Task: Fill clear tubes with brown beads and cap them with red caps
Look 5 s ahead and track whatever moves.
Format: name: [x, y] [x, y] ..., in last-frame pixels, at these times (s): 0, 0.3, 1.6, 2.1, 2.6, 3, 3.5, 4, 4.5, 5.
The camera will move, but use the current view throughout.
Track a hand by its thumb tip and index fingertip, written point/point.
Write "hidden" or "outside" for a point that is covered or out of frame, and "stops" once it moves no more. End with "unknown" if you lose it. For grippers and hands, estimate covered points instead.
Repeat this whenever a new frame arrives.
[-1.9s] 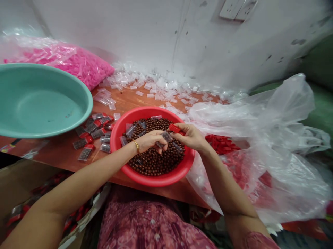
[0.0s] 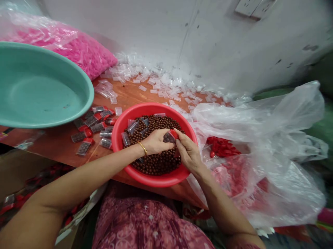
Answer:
clear plastic tube: [169, 138] [168, 139] [174, 150] [170, 153] hidden hidden hidden hidden hidden hidden
red cap: [174, 134] [174, 137] [180, 149] [176, 153] hidden hidden hidden hidden hidden hidden
clear plastic tube: hidden hidden hidden hidden hidden hidden hidden [155, 124] [168, 136] [168, 145]
left hand: [174, 146]/[172, 142] [172, 148]/[172, 144] [174, 157]/[171, 155] [172, 158]/[169, 153] unknown
right hand: [177, 142]/[172, 129] [177, 147]/[172, 131] [189, 122]/[171, 122] [187, 128]/[168, 120] [216, 147]/[218, 150] [215, 150]/[218, 150] [212, 151]/[215, 149] stops

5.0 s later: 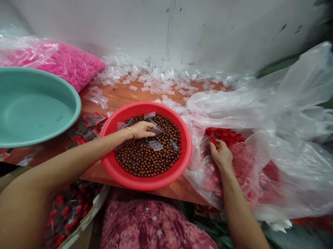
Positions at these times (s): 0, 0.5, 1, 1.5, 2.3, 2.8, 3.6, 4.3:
clear plastic tube: [156, 129] [158, 128] [154, 124] [154, 132] [157, 136] [153, 133] [151, 137] [153, 146]
red cap: [212, 139] [213, 139] [222, 142] [177, 124] [166, 125] [159, 126] [155, 134] [155, 144]
left hand: [154, 135]/[157, 134] [156, 132]/[157, 131] [158, 132]/[157, 126] [160, 141]/[158, 135] [158, 146]/[161, 140] [162, 141]/[158, 138] [153, 147]/[155, 142] [157, 154]/[155, 154]
right hand: [210, 143]/[214, 141] [210, 143]/[213, 141] [217, 141]/[215, 142] [169, 128]/[171, 129] [165, 123]/[165, 129] [162, 131]/[156, 124] [160, 143]/[152, 127] [159, 151]/[150, 142]

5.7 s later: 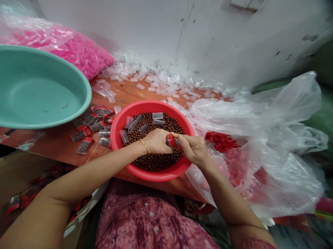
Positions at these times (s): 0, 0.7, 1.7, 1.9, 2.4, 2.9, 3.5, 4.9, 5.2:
red cap: [172, 141] [173, 144] [112, 118] [98, 112] hidden hidden hidden hidden hidden
clear plastic tube: hidden [158, 122] [158, 122] [158, 122] [158, 122] [162, 123] [165, 120] [165, 128] [165, 126]
red cap: hidden hidden hidden [211, 145] [202, 147] [202, 148] [208, 145] [175, 122] [171, 120]
right hand: [175, 139]/[166, 138] [172, 122]/[159, 115] [220, 145]/[220, 145] [211, 148]/[211, 147] [200, 149]/[200, 145] [200, 149]/[199, 145] [206, 147]/[206, 143] [174, 126]/[171, 118] [176, 126]/[169, 117]

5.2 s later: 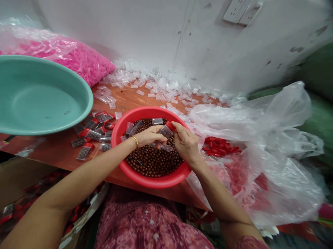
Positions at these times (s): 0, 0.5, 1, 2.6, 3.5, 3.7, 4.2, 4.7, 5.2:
red cap: [171, 126] [167, 128] [166, 137] hidden hidden hidden hidden hidden hidden
clear plastic tube: [157, 121] [157, 121] [157, 121] [157, 121] [159, 126] [156, 128] [160, 124] [164, 126] [169, 128]
left hand: [168, 141]/[169, 137] [167, 140]/[167, 137] [166, 148]/[166, 145] unknown
right hand: [176, 132]/[170, 123] [172, 137]/[165, 126] [173, 146]/[166, 138] [213, 154]/[212, 150] [208, 155]/[206, 155] stops

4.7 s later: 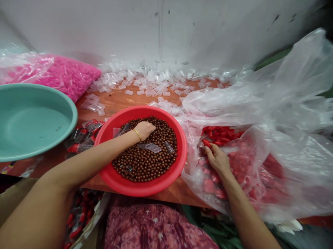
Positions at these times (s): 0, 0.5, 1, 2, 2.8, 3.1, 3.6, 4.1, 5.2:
clear plastic tube: [152, 126] [155, 128] [147, 130] [148, 129] [141, 124] [141, 123] [143, 127] [143, 129] [147, 135]
red cap: [207, 144] [208, 144] [204, 144] [156, 116] [156, 115] [157, 118] [152, 122] [146, 124] [150, 133]
left hand: [150, 130]/[151, 133] [156, 135]/[158, 128] [151, 137]/[151, 130] [148, 136]/[149, 130] [143, 133]/[147, 125] [146, 132]/[147, 123] [148, 136]/[148, 128] [150, 138]/[148, 133] [152, 142]/[151, 140]
right hand: [206, 147]/[205, 147] [206, 148]/[205, 146] [208, 143]/[211, 146] [148, 122]/[154, 126] [143, 121]/[149, 124] [146, 124]/[155, 129] [149, 118]/[156, 126] [144, 124]/[145, 128] [146, 131]/[148, 137]

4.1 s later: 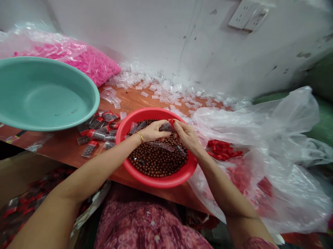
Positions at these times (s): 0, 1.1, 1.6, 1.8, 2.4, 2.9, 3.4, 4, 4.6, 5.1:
clear plastic tube: [166, 127] [167, 133] [168, 139] [167, 140] [143, 115] hidden hidden hidden hidden hidden
red cap: [172, 123] [171, 132] [173, 137] [171, 139] [147, 109] hidden hidden hidden hidden hidden
clear plastic tube: hidden hidden hidden hidden [148, 133] [148, 133] [147, 134] [158, 130] [168, 125] [153, 137]
red cap: hidden hidden hidden hidden hidden [211, 153] [210, 154] [210, 155] [217, 157] [217, 161]
left hand: [173, 136]/[170, 131] [172, 140]/[170, 138] [171, 148]/[164, 146] [170, 148]/[166, 146] [161, 123]/[155, 123] [137, 122]/[129, 115] [148, 133]/[145, 131] [155, 132]/[156, 132] [174, 131]/[171, 124] [151, 134]/[157, 133]
right hand: [174, 122]/[167, 127] [171, 129]/[167, 135] [185, 109]/[165, 115] [172, 112]/[158, 113] [215, 129]/[203, 129] [216, 149]/[213, 150] [210, 149]/[207, 154] [208, 153]/[206, 154] [218, 153]/[216, 161] [217, 160]/[214, 163]

